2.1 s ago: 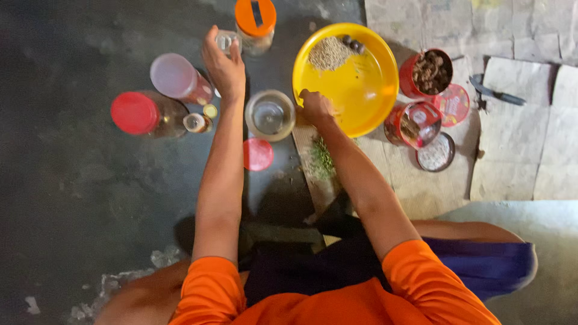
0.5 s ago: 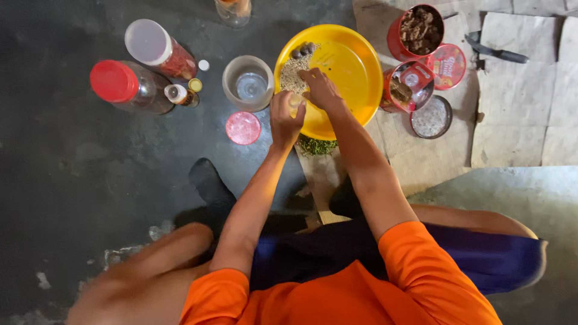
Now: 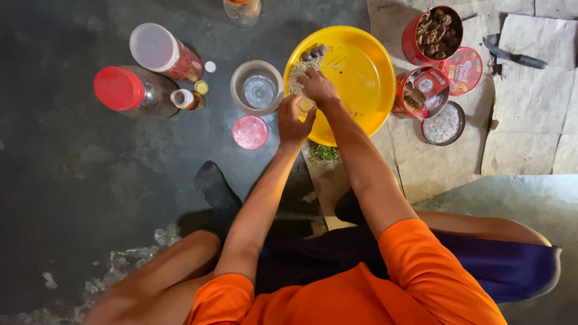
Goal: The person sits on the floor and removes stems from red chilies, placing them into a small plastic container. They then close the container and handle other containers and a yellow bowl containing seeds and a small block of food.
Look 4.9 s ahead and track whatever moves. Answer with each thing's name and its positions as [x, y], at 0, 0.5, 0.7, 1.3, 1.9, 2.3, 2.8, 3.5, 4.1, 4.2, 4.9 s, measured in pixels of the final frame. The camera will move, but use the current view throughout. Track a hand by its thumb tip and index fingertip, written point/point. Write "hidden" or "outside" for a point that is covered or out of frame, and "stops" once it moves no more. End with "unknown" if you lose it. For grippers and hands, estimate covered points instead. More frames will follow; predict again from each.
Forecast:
small clear bottle: [303, 106] [305, 103] [305, 100] [305, 91] [305, 91] [305, 91] [305, 91] [305, 92] [302, 98] stops
pale seeds: [303, 77] [310, 84] [316, 83] [315, 86] [310, 85] [308, 85] [309, 83] [309, 83] [300, 73] [300, 73] [308, 78]
left hand: [315, 108]/[301, 97] [314, 107]/[301, 95] [312, 106]/[302, 90] [311, 98]/[304, 79] [312, 97]/[304, 80] [311, 98]/[305, 81] [312, 97]/[303, 79] [313, 97]/[302, 81] stops
right hand: [304, 89]/[297, 79] [308, 83]/[306, 79] [310, 82]/[308, 78] [311, 85]/[309, 82] [311, 88]/[308, 79] [310, 89]/[307, 81] [310, 80]/[306, 78] [309, 81]/[305, 78] [316, 73]/[316, 69] [313, 94]/[311, 73] [304, 98]/[302, 89]

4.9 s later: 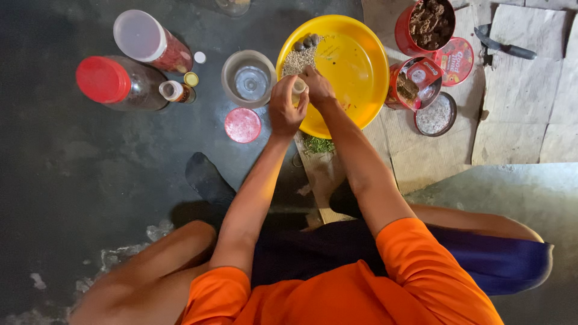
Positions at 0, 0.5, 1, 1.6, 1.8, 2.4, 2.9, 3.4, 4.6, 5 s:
pale seeds: [303, 69] [312, 73] [308, 74] [305, 75] [304, 76] [304, 77] [304, 78] [292, 68] [296, 65] [299, 72]
right hand: [299, 89]/[297, 80] [309, 77]/[307, 71] [307, 78]/[302, 70] [305, 80]/[302, 73] [303, 79]/[302, 74] [302, 79]/[302, 76] [306, 76]/[298, 75] [313, 91]/[308, 68] [290, 74]/[292, 70] [297, 77]/[295, 70]

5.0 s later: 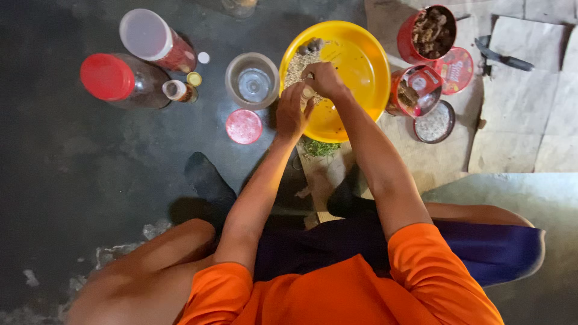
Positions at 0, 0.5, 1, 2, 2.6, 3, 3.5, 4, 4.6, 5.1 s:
pale seeds: [309, 77] [318, 72] [314, 77] [312, 77] [312, 75] [301, 67] [302, 68] [300, 68] [310, 76] [318, 70]
right hand: [306, 82]/[304, 76] [315, 78]/[312, 71] [313, 84]/[310, 77] [315, 75]/[309, 75] [317, 77]/[308, 74] [314, 106]/[322, 84] [305, 86]/[306, 73] [298, 82]/[289, 74] [308, 82]/[304, 76] [314, 76]/[311, 70]

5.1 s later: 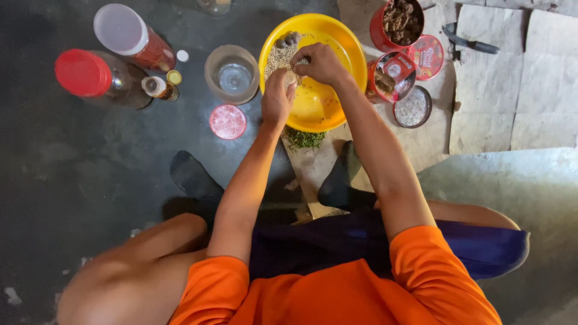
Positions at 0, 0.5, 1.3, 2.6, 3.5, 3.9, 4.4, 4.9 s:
pale seeds: [301, 62] [298, 67] [295, 67] [286, 55] [280, 58] [282, 54] [286, 56] [297, 63]
right hand: [297, 69]/[294, 64] [295, 73]/[291, 66] [297, 73]/[292, 64] [301, 100]/[310, 75] [289, 71]/[281, 54] [288, 78]/[272, 65] [281, 80]/[280, 76] [296, 69]/[293, 64]

